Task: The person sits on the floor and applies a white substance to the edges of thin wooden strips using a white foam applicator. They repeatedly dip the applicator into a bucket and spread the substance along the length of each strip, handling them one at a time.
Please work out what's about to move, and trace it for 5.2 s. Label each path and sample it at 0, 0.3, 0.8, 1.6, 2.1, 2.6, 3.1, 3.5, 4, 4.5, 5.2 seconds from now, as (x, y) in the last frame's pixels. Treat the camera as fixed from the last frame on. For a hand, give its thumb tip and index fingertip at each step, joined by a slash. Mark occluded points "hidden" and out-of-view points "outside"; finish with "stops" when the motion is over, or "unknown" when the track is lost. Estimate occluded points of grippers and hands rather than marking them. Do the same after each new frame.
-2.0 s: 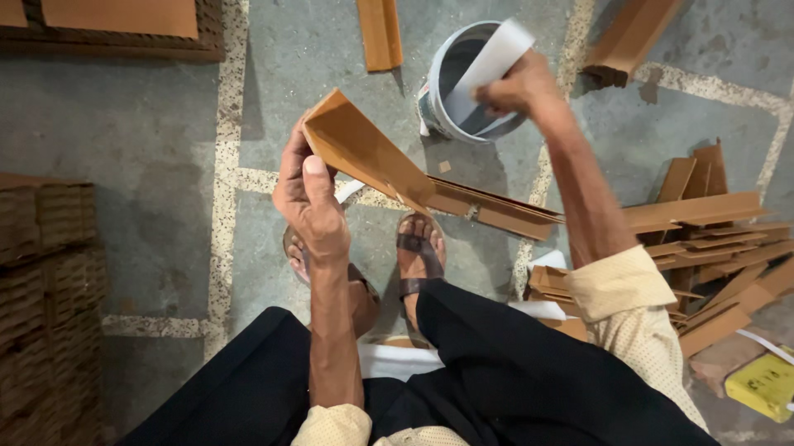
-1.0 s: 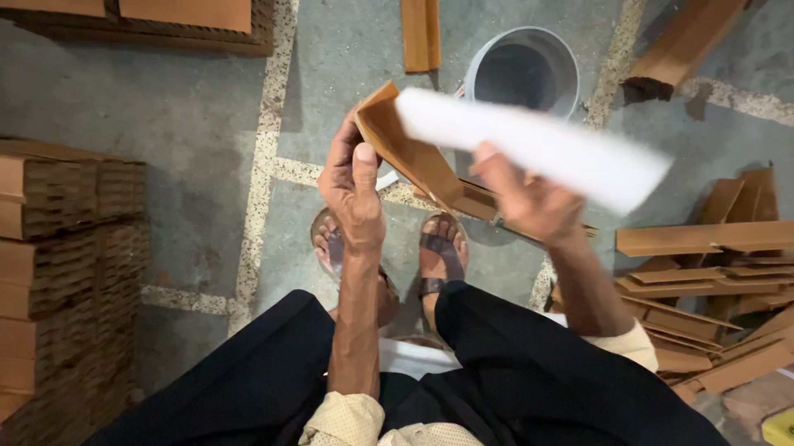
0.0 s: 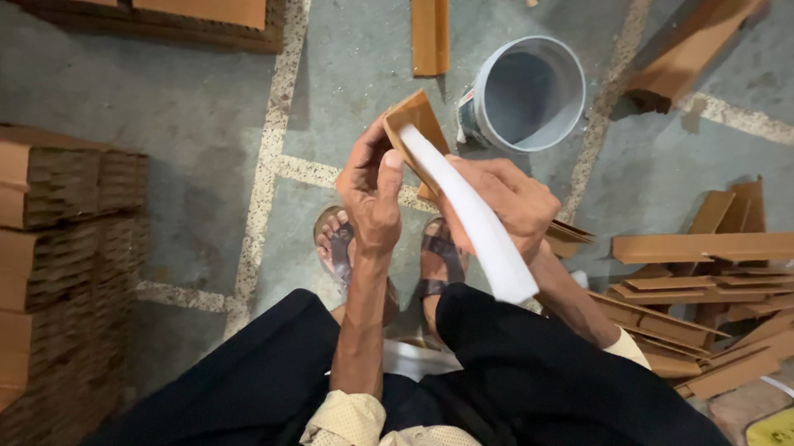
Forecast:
white foam applicator: (476, 213) (475, 218) (484, 211) (510, 184) (524, 206) (530, 173) (530, 72) outside outside outside (481, 75)
notched brown angled strip: (422, 136) (425, 141) (426, 146) (433, 159) (426, 141) (399, 137) (425, 98) (478, 77) (488, 86) (477, 107) (430, 144)
left hand: (393, 153)/(387, 116) (396, 154)/(388, 115) (397, 155)/(387, 118) (405, 157)/(397, 119) (409, 166)/(422, 139) (378, 154)/(415, 150) (414, 209)/(421, 173) (432, 221)/(439, 164) (440, 226)/(450, 164) (440, 228)/(454, 165) (406, 208)/(429, 164)
right hand: (442, 189)/(452, 158) (449, 197)/(453, 173) (461, 193)/(463, 169) (480, 154)/(485, 136) (487, 197)/(497, 182) (488, 167)/(499, 157) (493, 69)/(502, 51) outside outside outside (460, 95)/(461, 90)

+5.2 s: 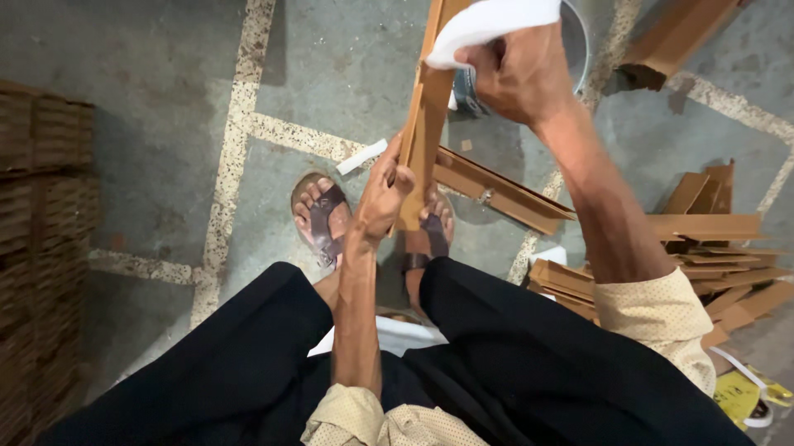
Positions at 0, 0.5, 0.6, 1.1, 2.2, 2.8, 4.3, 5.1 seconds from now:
white foam applicator: (491, 20) (451, 102) (444, 113) (443, 138) (408, 72) (404, 78) (418, 184) (429, 239)
notched brown angled strip: (429, 99) (407, 91) (401, 92) (391, 96) (393, 120) (385, 108) (372, 107) (363, 100)
left hand: (403, 171)/(424, 122) (395, 147)/(407, 116) (381, 142)/(411, 125) (368, 137)/(406, 129) (374, 146)/(397, 138) (379, 150)/(396, 141) (361, 129)/(385, 113) (355, 129)/(373, 115)
right hand: (465, 43)/(468, 36) (434, 113)/(425, 109) (428, 124)/(420, 118) (429, 165)/(420, 144) (399, 101)/(398, 92) (403, 108)/(403, 99) (410, 199)/(394, 182) (414, 227)/(398, 208)

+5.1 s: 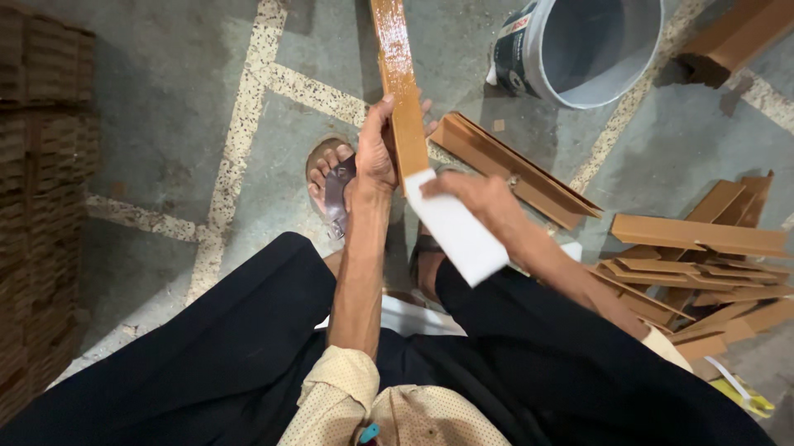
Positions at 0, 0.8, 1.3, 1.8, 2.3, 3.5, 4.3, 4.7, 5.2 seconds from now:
white foam applicator: (455, 228) (472, 220) (484, 231) (482, 216) (458, 191) outside (684, 16) (511, 123) (492, 121)
notched brown angled strip: (397, 68) (397, 72) (395, 72) (391, 64) (394, 59) (331, 22) (387, 47) (412, 50) (400, 41)
left hand: (385, 100)/(405, 87) (381, 96)/(404, 81) (379, 94)/(401, 75) (380, 97)/(401, 77) (390, 100)/(381, 59) (286, 96)/(253, 61) (352, 65)/outside (395, 89)/(344, 20) (391, 81)/(349, 11)
right hand: (440, 214)/(426, 191) (444, 206)/(431, 188) (453, 210)/(451, 187) (447, 209)/(431, 187) (448, 191)/(437, 160) (640, 14)/(644, 9) (641, 39)/(627, 28) (459, 111)/(477, 85) (457, 94)/(468, 68)

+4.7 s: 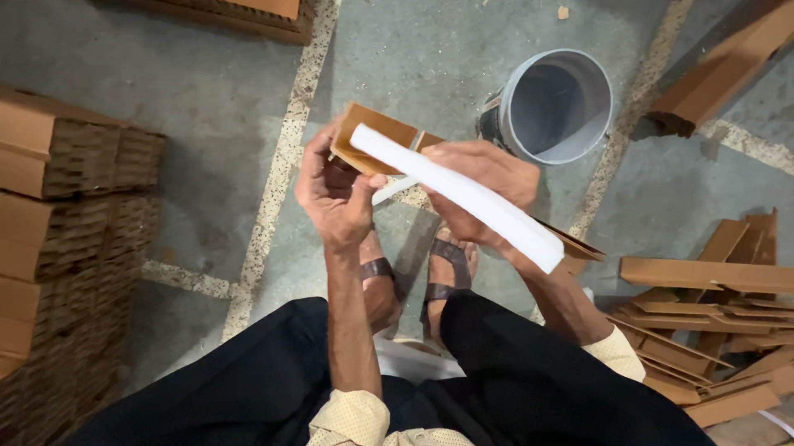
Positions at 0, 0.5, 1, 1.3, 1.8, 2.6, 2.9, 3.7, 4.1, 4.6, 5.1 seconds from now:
white foam applicator: (465, 191) (457, 189) (464, 187) (468, 183) (492, 201) (474, 210) (471, 199) (548, 146) (532, 100) (410, 50) (400, 47)
notched brown angled strip: (391, 140) (380, 136) (385, 141) (388, 147) (389, 145) (396, 138) (395, 134) (368, 84) (407, 170) (402, 180) (399, 177)
left hand: (379, 169)/(338, 123) (374, 164)/(341, 118) (376, 168)/(349, 119) (382, 171)/(357, 119) (384, 168)/(357, 113) (389, 173)/(358, 109) (389, 174)/(359, 113) (349, 99)/(374, 79) (373, 137)/(412, 143) (387, 179)/(414, 188) (386, 186)/(401, 197)
right hand: (425, 184)/(435, 165) (428, 170)/(432, 151) (435, 168)/(445, 142) (439, 161)/(453, 133) (451, 175)/(463, 154) (429, 185)/(440, 149) (435, 193)/(444, 154) (492, 134)/(504, 118) (483, 104)/(499, 86) (414, 70)/(417, 58) (411, 66)/(408, 52)

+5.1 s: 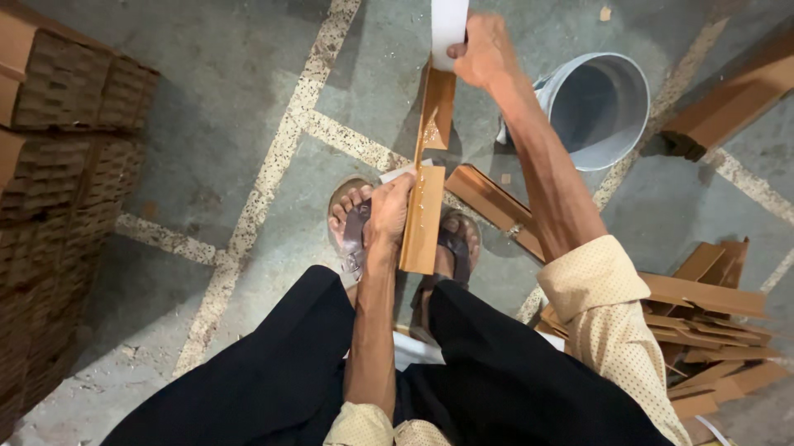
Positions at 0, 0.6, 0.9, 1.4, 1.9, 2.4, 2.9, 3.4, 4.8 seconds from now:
white foam applicator: (449, 27) (452, 54) (455, 81) (465, 104) (547, 101) (460, 188) (482, 189) (474, 218) (457, 257)
notched brown angled strip: (427, 167) (429, 171) (430, 172) (433, 169) (432, 163) (435, 136) (428, 130) (430, 129) (423, 130)
left hand: (411, 174)/(425, 188) (413, 172)/(424, 191) (414, 172)/(424, 192) (418, 171)/(430, 187) (417, 172)/(428, 177) (417, 171)/(427, 171) (415, 167)/(416, 160) (413, 166)/(417, 161) (407, 148)/(413, 160)
right hand: (457, 50)/(456, 34) (456, 83)/(453, 69) (457, 112)/(452, 99) (460, 136)/(452, 125) (500, 131)/(492, 134) (446, 198)/(446, 181) (458, 182)/(464, 159) (452, 213)/(452, 200) (437, 259)/(441, 236)

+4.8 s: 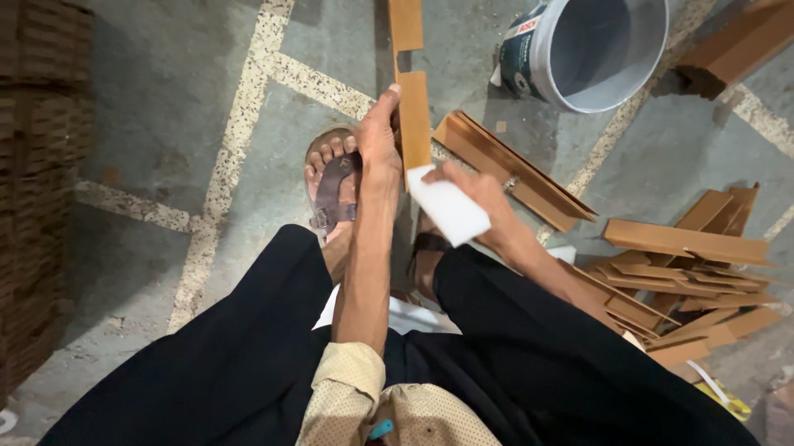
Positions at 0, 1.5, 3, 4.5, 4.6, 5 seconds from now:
white foam applicator: (449, 204) (469, 140) (469, 176) (446, 151) (447, 176) (541, 185)
notched brown angled strip: (409, 68) (401, 64) (385, 63) (383, 56) (383, 54) (401, 55)
left hand: (393, 90)/(400, 103) (384, 76)/(397, 89) (369, 73)/(382, 82) (369, 76)/(380, 83) (371, 76)/(382, 83) (384, 69)/(395, 80)
right hand: (428, 208)/(432, 183) (447, 149)/(447, 141) (433, 185)/(441, 173) (433, 156)/(423, 131) (438, 186)/(422, 164) (497, 180)/(498, 167)

